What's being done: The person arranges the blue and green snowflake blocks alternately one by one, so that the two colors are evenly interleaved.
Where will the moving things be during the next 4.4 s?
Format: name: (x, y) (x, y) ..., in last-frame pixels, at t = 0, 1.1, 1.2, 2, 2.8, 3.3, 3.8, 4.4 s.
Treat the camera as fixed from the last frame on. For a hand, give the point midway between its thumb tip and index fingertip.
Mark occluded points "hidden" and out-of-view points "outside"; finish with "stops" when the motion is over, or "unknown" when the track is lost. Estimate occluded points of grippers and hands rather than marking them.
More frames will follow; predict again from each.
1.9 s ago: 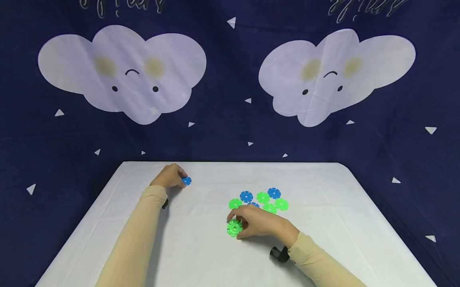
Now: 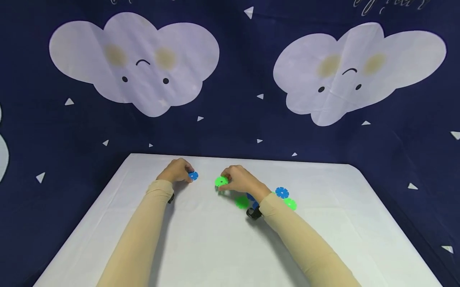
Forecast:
green snowflake block: (221, 183) (206, 177) stops
right hand: (220, 185) (206, 178) (204, 178) (204, 178) (204, 178) (204, 178) (204, 178) (209, 171)

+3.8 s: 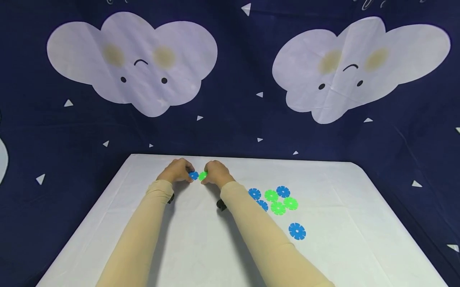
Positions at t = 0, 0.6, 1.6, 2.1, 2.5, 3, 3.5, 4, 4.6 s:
left hand: (193, 177) (193, 177) (207, 173) (210, 176) stops
right hand: (204, 178) (209, 171) (245, 186) (252, 194) stops

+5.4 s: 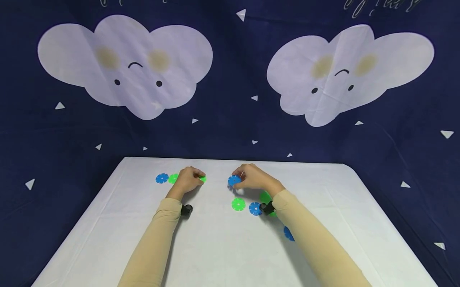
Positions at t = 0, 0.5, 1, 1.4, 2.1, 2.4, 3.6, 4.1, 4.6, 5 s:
blue snowflake block: (234, 182) (225, 179) (218, 179) (215, 179) stops
left hand: (204, 180) (204, 180) (204, 180) (204, 180) (204, 180) (204, 180) (205, 178) (208, 177) (215, 178) (215, 180)
right hand: (234, 183) (224, 179) (217, 179) (214, 180) (212, 181) (212, 181) (214, 177) (222, 182) (234, 195) (239, 203)

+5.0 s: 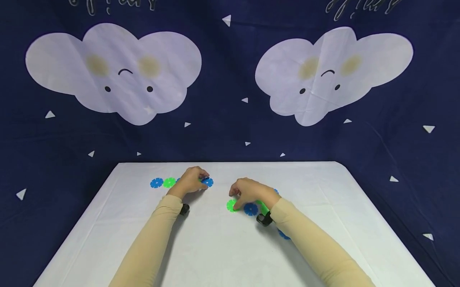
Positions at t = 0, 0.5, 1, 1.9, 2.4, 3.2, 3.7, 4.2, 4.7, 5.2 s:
green snowflake block: (233, 206) (233, 205) (233, 206) (233, 204) (233, 205) (233, 203) (233, 203) (232, 192) (229, 183) (225, 181)
right hand: (233, 204) (234, 207) (234, 208) (234, 206) (233, 208) (232, 207) (232, 206) (233, 194) (229, 185) (224, 183)

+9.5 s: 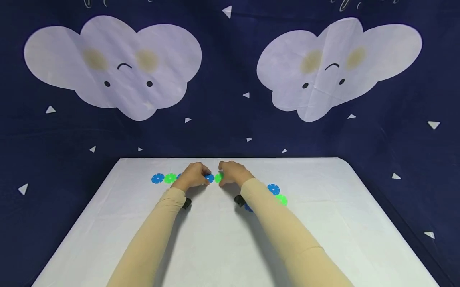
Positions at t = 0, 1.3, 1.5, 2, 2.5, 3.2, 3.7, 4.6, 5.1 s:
blue snowflake block: (249, 207) (249, 207) (251, 205) (251, 205) (252, 205) (251, 204) (250, 204) (248, 201) (247, 186)
left hand: (210, 179) (213, 178) (217, 178) (221, 177) stops
right hand: (220, 178) (247, 205) (249, 208) (250, 208) (251, 207) (251, 207) (249, 207) (247, 202) (246, 187)

